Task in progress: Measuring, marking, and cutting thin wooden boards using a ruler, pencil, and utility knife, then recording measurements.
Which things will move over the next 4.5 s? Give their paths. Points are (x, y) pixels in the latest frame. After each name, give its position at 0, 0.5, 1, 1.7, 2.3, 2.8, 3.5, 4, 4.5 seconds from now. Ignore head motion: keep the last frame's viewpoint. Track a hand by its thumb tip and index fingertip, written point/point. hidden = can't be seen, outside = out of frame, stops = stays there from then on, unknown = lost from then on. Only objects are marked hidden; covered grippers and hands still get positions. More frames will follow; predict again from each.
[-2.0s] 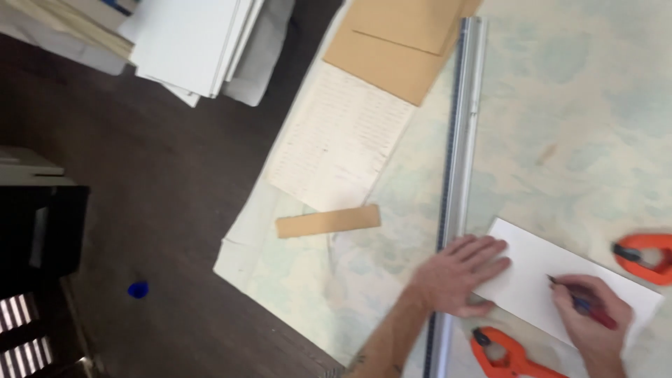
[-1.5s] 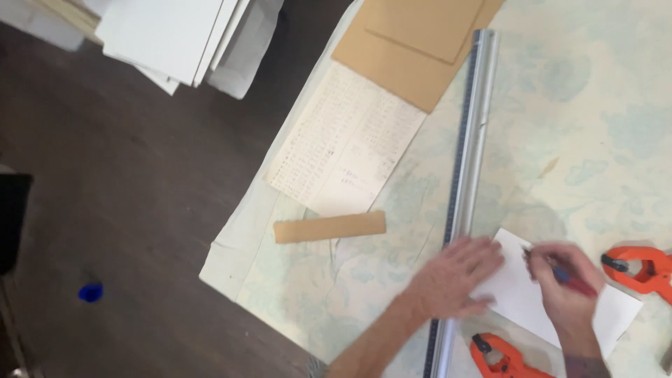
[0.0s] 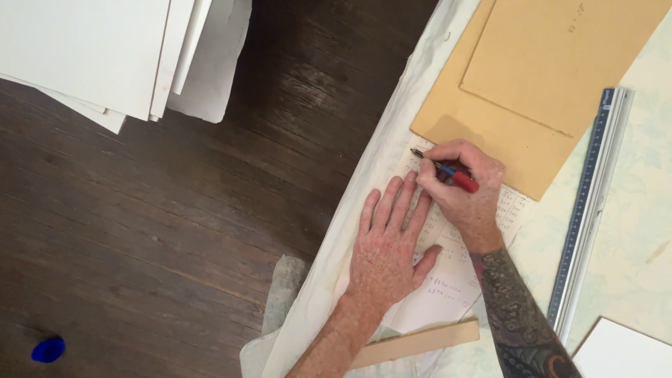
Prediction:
pencil with blue band and red cap: (446, 170) (446, 171) (472, 173) (495, 223) (500, 220) (498, 219) stops
left hand: (439, 249)/(431, 191) (438, 248)/(430, 191) (438, 249)/(431, 192) (432, 235)/(430, 194) (423, 229)/(427, 192) stops
right hand: (423, 158)/(428, 154) (426, 161)/(430, 157) (449, 156)/(455, 156) (480, 207)/(478, 202) (490, 203)/(483, 190) (486, 203)/(479, 191) (486, 203)/(478, 190) (484, 208)/(491, 202) (482, 209)/(490, 204)

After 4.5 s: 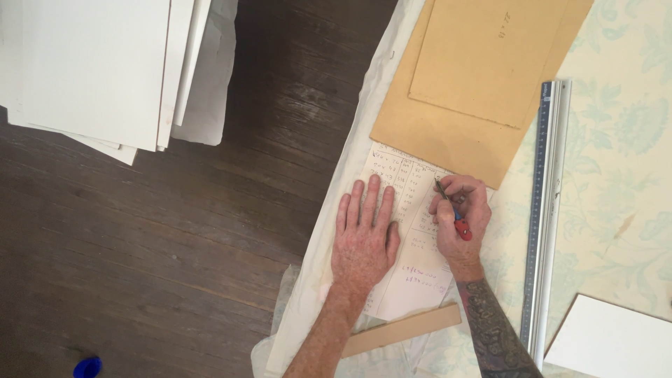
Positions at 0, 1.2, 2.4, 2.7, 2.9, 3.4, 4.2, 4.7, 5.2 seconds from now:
pencil with blue band and red cap: (455, 210) outside (618, 324) (632, 334) (631, 335) outside (664, 373) stops
left hand: (396, 223)/(394, 189) outside/(620, 373) outside/(582, 373) outside/(583, 374) outside/(584, 376) outside/(584, 367) outside/(590, 364) stops
right hand: (443, 199)/(450, 194) outside (613, 319)/(615, 301) (617, 317)/(627, 308) (617, 317)/(627, 309) outside/(660, 337) (637, 357)/(644, 356) stops

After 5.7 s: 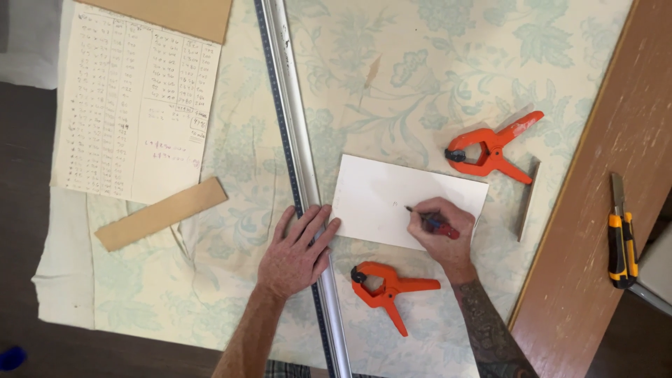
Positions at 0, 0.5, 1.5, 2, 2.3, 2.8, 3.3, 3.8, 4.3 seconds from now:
pencil with blue band and red cap: (433, 222) (428, 221) (433, 223) (432, 225) (446, 222) (433, 163) (381, 117) stops
right hand: (413, 213)/(415, 210) (407, 213)/(410, 209) (417, 214)/(418, 212) (415, 215)/(417, 215) (426, 211)/(430, 211) (417, 176)/(414, 178) (380, 143)/(412, 132) stops

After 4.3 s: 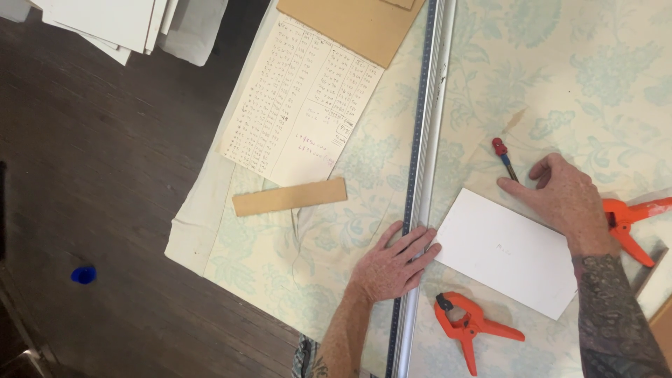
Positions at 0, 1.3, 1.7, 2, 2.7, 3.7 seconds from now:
right hand: (501, 183)/(532, 181) (501, 182)/(532, 182) (501, 182)/(531, 181) (501, 182)/(531, 182) (501, 183)/(531, 182) (527, 177)/(551, 171)

